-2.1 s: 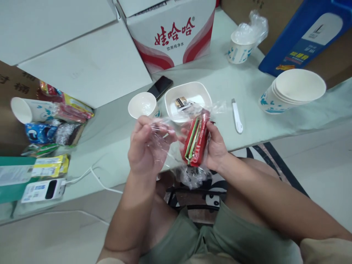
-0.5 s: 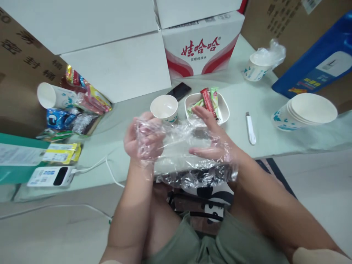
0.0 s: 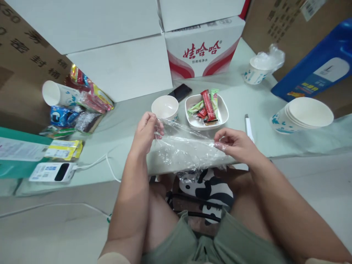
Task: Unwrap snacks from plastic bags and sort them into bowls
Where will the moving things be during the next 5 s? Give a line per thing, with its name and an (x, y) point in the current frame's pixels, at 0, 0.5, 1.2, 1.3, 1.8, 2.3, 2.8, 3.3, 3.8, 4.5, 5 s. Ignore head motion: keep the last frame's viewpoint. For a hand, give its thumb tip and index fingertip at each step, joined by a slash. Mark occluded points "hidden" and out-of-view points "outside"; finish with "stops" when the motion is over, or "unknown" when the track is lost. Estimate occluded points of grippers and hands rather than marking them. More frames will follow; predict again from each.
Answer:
clear plastic wrap: (186, 149) (195, 169) (195, 147) (198, 143) (194, 141) (204, 139) (200, 137) (179, 152) (199, 137) (197, 159) (199, 146)
left hand: (160, 112)/(154, 120) (172, 128)/(170, 133) (172, 135)/(167, 125) (171, 128)/(163, 117) (176, 125)/(170, 126) (162, 122)/(156, 122) (173, 130)/(163, 115) (165, 137)/(162, 117) (193, 130)/(182, 117) (192, 132)/(180, 119) (195, 145)/(195, 130)
right hand: (212, 146)/(216, 144) (216, 136)/(218, 116) (231, 126)/(233, 120) (232, 128)/(235, 115) (221, 130)/(221, 127) (254, 123)/(255, 125) (243, 125)/(250, 116) (190, 150)/(192, 150) (208, 126)/(208, 126) (210, 141)/(203, 128) (208, 145)/(206, 124)

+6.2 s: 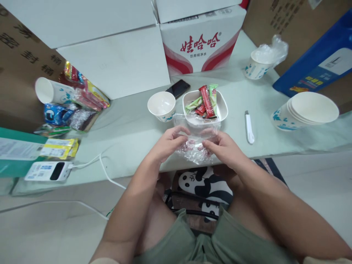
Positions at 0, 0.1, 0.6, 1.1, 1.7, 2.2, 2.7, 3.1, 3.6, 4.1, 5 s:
clear plastic wrap: (195, 141) (196, 141) (190, 134) (182, 127) (168, 99) hidden hidden hidden hidden hidden hidden
pink and yellow snack bars: (97, 95) (97, 95) (97, 95) (97, 95) (97, 95) (97, 95) (97, 95) (97, 95) (97, 95) (93, 94) (187, 150)
clear plastic wrap: (97, 95) (97, 95) (97, 95) (97, 95) (97, 95) (97, 95) (97, 95) (97, 95) (97, 95) (93, 94) (187, 150)
left hand: (190, 139)/(190, 135) (189, 138)/(189, 132) (183, 134)/(181, 124) (179, 124)/(178, 121) (164, 95)/(170, 94) (157, 114)/(162, 115) unknown
right hand: (200, 140)/(200, 134) (204, 139)/(202, 132) (196, 136)/(200, 130) (200, 134)/(192, 129) (181, 145)/(179, 149) (176, 150)/(176, 155) (177, 149)/(177, 154) (174, 151)/(172, 153) (121, 133)/(115, 133) (99, 110)/(88, 100) (217, 163)/(208, 159)

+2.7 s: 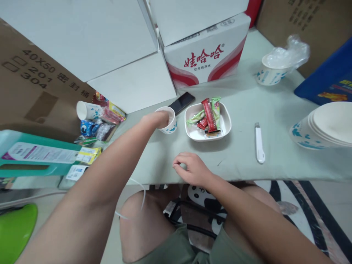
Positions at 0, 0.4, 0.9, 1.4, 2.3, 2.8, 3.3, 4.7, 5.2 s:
pink and yellow snack bars: (117, 112) (117, 112) (117, 112) (114, 110) (186, 166) (191, 153) (190, 157) (190, 161) (191, 162)
clear plastic wrap: (117, 112) (117, 112) (117, 112) (114, 110) (186, 166) (192, 153) (191, 156) (193, 159) (194, 160)
white utility knife: (259, 143) (259, 143) (259, 143) (259, 143) (259, 143) (263, 142) (204, 169) (267, 161) (267, 161)
right hand: (175, 166)/(175, 171) (173, 167)/(171, 169) (129, 148)/(125, 147) (117, 124)/(110, 115) (213, 185)/(206, 179) (257, 151)/(266, 139) (215, 185)/(206, 173) (214, 170)/(208, 170) (209, 172)/(204, 164)

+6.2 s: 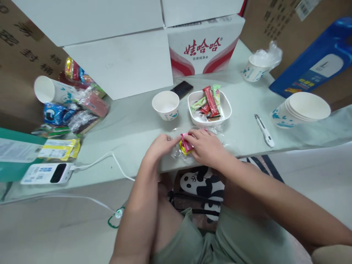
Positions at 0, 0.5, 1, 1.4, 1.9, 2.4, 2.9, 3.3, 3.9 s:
pink and yellow snack bars: (186, 144) (208, 135) (212, 104) (209, 114) (219, 114) stops
clear plastic wrap: (181, 147) (172, 138) (189, 146) (184, 146) (181, 153) (191, 149) (201, 150) (203, 145) (206, 150)
left hand: (182, 136)/(172, 145) (169, 129)/(167, 130) (167, 129)/(165, 130) (162, 128)/(160, 130) (166, 128)/(160, 133) (166, 141)/(161, 140) (169, 134)/(169, 133) (165, 126)/(166, 132) (185, 142)/(183, 137)
right hand: (192, 148)/(184, 138) (202, 142)/(202, 128) (219, 110)/(212, 94) (224, 106)/(217, 107) (203, 149)/(207, 132) (217, 133)/(217, 135) (221, 135)/(218, 137) (231, 126)/(230, 126) (225, 131)/(225, 131)

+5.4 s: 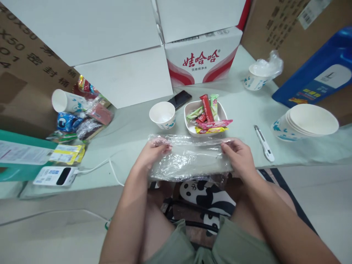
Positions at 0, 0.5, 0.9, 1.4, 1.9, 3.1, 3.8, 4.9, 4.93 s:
clear plastic wrap: (190, 158) (186, 154) (193, 155) (198, 159) (185, 153) (182, 183) (193, 160) stops
left hand: (171, 145)/(167, 144) (160, 138)/(155, 140) (161, 142)/(159, 140) (161, 135)/(167, 146) (152, 129)/(163, 141) (163, 170)/(169, 146) (186, 151)/(176, 134) (178, 149)/(178, 150) (177, 147)/(177, 147)
right hand: (221, 143)/(223, 141) (220, 150)/(223, 149) (226, 147)/(227, 145) (231, 144)/(232, 153) (210, 165)/(206, 154) (194, 171)/(191, 149) (207, 148)/(208, 143) (208, 153)/(204, 147) (205, 153)/(203, 146)

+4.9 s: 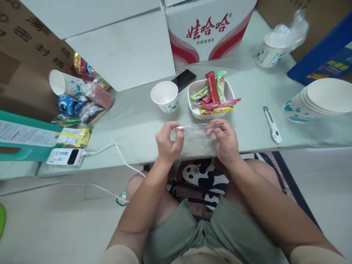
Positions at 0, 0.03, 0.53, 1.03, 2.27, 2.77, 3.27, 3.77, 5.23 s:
white utility knife: (272, 125) (272, 125) (272, 125) (272, 125) (272, 125) hidden hidden hidden (250, 135)
plastic-wrapped reddish snack pack: (100, 95) (100, 95) (100, 95) (100, 95) (100, 95) (100, 95) (100, 95) (116, 108) (178, 131)
left hand: (181, 128)/(180, 130) (180, 126)/(179, 127) (188, 135)/(187, 131) (187, 137)/(185, 128) unknown
right hand: (211, 131)/(208, 127) (209, 132)/(206, 125) (202, 135)/(200, 129) (203, 137)/(207, 129) (199, 132)/(197, 138) (185, 143)/(186, 142) (129, 131)/(130, 131) (104, 112)/(110, 111) (246, 145)/(244, 135)

